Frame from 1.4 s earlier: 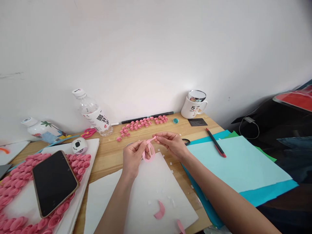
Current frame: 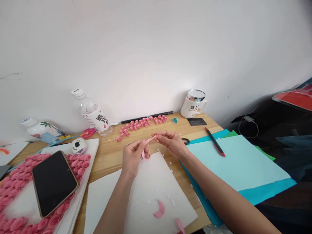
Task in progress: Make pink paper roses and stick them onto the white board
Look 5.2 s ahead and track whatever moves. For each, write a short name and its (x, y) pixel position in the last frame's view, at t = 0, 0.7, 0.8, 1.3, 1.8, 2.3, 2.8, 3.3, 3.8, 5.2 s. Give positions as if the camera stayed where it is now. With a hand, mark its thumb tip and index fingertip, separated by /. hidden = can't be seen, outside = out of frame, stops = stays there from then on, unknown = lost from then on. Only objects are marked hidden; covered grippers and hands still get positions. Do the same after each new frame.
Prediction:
left hand: (147, 141)/(147, 153) (147, 141)/(147, 152) (147, 141)/(147, 151) (148, 142)/(148, 152) (148, 142)/(148, 152) (147, 141)/(148, 151) (148, 142)/(148, 151) (149, 142)/(150, 152) (149, 142)/(149, 152) (149, 141)/(149, 137)

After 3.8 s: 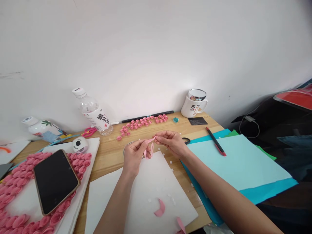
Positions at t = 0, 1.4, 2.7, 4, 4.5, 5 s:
left hand: (149, 141)/(150, 151) (150, 140)/(150, 137) (152, 141)/(154, 138) (152, 143)/(153, 140) (153, 144)/(153, 140) (154, 147)/(154, 139)

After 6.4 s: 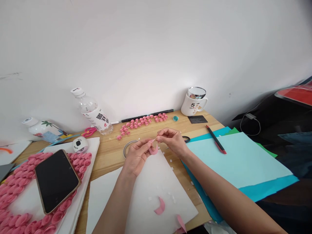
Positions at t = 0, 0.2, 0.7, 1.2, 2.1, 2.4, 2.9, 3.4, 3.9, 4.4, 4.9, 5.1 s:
left hand: (152, 142)/(154, 141) (152, 142)/(153, 142) (151, 142)/(153, 140) (153, 144)/(154, 140) (156, 145)/(156, 142) (154, 143)/(153, 141) (155, 143)/(155, 143) (153, 140)/(155, 144) (153, 141)/(150, 143) (152, 141)/(149, 141) (151, 142)/(148, 140) (149, 141)/(147, 140)
right hand: (157, 140)/(160, 136) (158, 137)/(157, 134) (157, 137)/(157, 135) (157, 136)/(154, 134) (154, 141)/(156, 139) (155, 140)/(153, 138) (155, 143)/(157, 142) (154, 143)/(154, 141) (152, 146)/(153, 144) (153, 144)/(153, 140) (153, 140)/(153, 141) (152, 142)/(152, 143)

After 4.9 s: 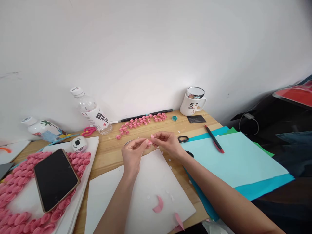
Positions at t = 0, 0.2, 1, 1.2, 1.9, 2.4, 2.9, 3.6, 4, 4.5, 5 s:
pink paper spiral rose: (150, 140) (149, 142) (154, 145) (148, 141) stops
left hand: (150, 141)/(147, 139) (148, 140)/(146, 140) (157, 145)/(153, 145) (148, 139)/(146, 143) (149, 139)/(146, 143) (150, 139)/(147, 140) (150, 139)/(147, 138) stops
right hand: (152, 140)/(152, 141) (151, 141)/(151, 143) (153, 141)/(154, 138) (151, 141)/(153, 141) (147, 147)/(145, 147) (149, 143)/(148, 144) (149, 143)/(150, 145) (150, 141)/(150, 142) stops

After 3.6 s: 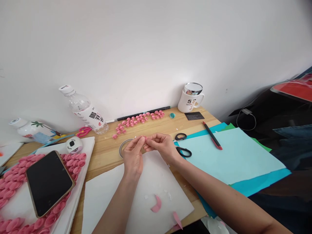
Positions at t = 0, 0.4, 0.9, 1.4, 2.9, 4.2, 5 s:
right hand: (147, 141)/(146, 142) (146, 140)/(146, 141) (147, 139)/(146, 141) (148, 139)/(146, 142) (149, 140)/(151, 143) stops

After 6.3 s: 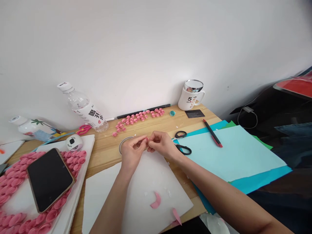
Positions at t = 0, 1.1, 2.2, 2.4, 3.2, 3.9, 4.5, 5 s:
pink paper spiral rose: (147, 140) (132, 137) (119, 137) (118, 136) (123, 137) (129, 136) (136, 135) (140, 135)
thin white tape roll: (127, 146) (127, 146) (131, 147) (128, 146) (131, 146) (137, 151) stops
black-handled scissors: (177, 142) (177, 142) (156, 153) (146, 156) (148, 156) (159, 155) (163, 161) (163, 161)
small piece of white tape: hidden hidden hidden hidden hidden (150, 159) (148, 160) (141, 137)
left hand: (148, 140)/(149, 137) (134, 137)/(136, 135) (121, 135)/(122, 133) (121, 135)/(120, 134) (125, 135)/(125, 134) (131, 140)/(135, 140) (136, 135)/(135, 132) (139, 136)/(138, 132)
right hand: (148, 143)/(150, 144) (145, 147)/(136, 144) (157, 162)/(152, 147) (151, 164)/(144, 151) (147, 161)/(147, 160) (166, 157)/(156, 155) (150, 155)/(149, 157) (142, 135)/(144, 140)

